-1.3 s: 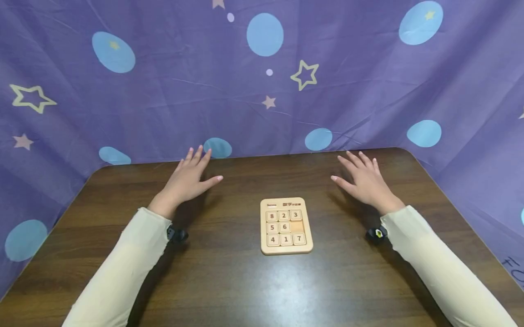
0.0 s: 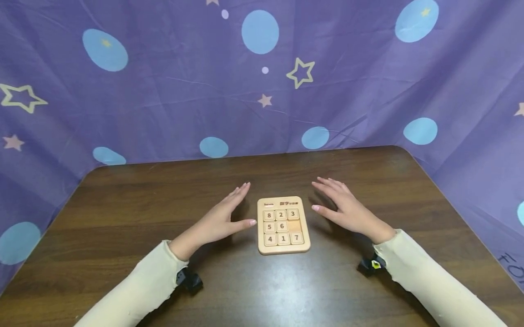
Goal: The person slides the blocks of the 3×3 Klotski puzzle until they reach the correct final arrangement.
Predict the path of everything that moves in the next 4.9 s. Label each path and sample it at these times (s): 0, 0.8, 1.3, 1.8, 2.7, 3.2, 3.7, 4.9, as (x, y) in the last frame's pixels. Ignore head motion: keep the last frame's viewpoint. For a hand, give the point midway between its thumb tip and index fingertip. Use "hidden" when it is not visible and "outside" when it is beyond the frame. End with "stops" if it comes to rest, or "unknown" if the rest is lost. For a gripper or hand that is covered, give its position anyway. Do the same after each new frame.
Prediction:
left hand: (246, 202) (254, 213) (259, 217) (259, 220) (260, 223) unknown
right hand: (308, 196) (297, 206) (290, 211) (285, 216) (276, 223) stops

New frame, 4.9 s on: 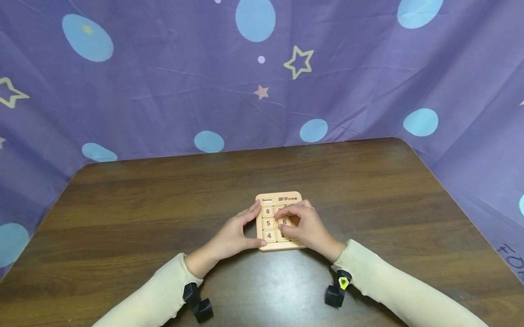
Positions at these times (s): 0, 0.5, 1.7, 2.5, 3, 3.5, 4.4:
wooden tile number 1: (282, 236) (282, 236) (282, 236) (282, 229) (282, 224) stops
right hand: (272, 222) (282, 222) (278, 232) (276, 229) (276, 225) (277, 222) (280, 220)

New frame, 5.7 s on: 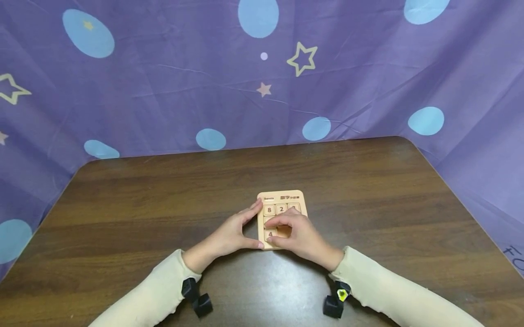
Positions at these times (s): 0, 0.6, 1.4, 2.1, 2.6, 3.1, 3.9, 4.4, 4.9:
wooden tile number 4: (270, 234) (271, 234) (271, 234) (283, 233) stops
wooden tile number 5: (269, 221) (269, 221) (269, 221) (269, 221) (269, 221) (270, 222) (270, 234) stops
right hand: (261, 233) (260, 234) (258, 235) (270, 235) (272, 231) (269, 225) (269, 233) (269, 232) (272, 219)

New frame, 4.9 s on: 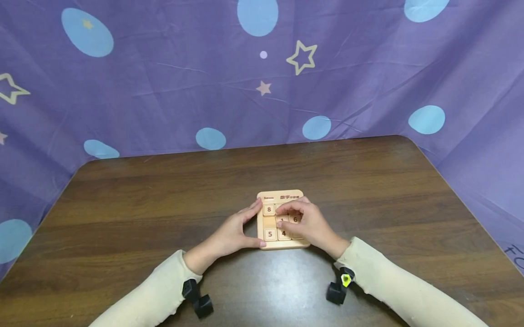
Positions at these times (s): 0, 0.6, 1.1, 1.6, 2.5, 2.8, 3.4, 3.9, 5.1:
wooden tile number 8: (269, 210) (269, 210) (269, 210) (270, 221) stops
wooden tile number 2: (281, 208) (281, 208) (281, 208) (281, 208) (281, 208) (282, 209) (273, 210) stops
right hand: (271, 219) (270, 212) (268, 211) (267, 219) (280, 208) (280, 209) (272, 209) (269, 209) (277, 218)

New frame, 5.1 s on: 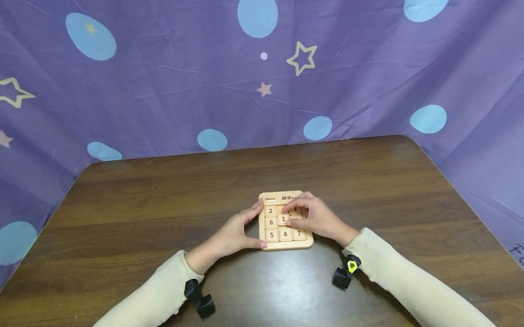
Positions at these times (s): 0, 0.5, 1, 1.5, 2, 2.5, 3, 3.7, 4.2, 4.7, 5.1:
wooden tile number 8: (271, 223) (271, 223) (271, 223) (271, 223) (271, 223) (271, 222) (272, 222) (274, 222) (284, 222) stops
right hand: (278, 218) (278, 212) (278, 210) (278, 209) (269, 219) (262, 222) (260, 223) (262, 224) (272, 224) (273, 222) (270, 214)

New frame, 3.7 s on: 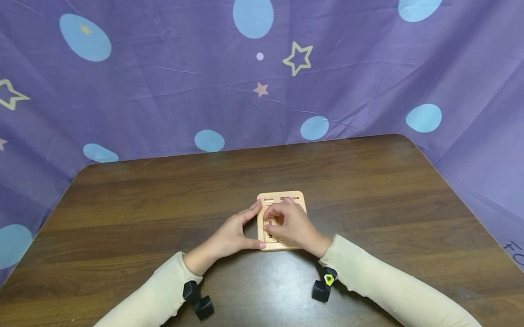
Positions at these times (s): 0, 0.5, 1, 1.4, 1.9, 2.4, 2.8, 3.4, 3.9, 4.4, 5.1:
wooden tile number 1: hidden (281, 209) (281, 209) (281, 209) (281, 209) (281, 209) (281, 209) (276, 210) (271, 211) stops
wooden tile number 8: (271, 223) (281, 222) stops
wooden tile number 2: (269, 210) (269, 210) (269, 210) (268, 210) (269, 222) stops
right hand: (259, 225) (270, 224) (271, 222) (267, 215) (268, 221) (279, 212) (281, 209) (277, 209) (271, 210) (273, 213) (277, 217)

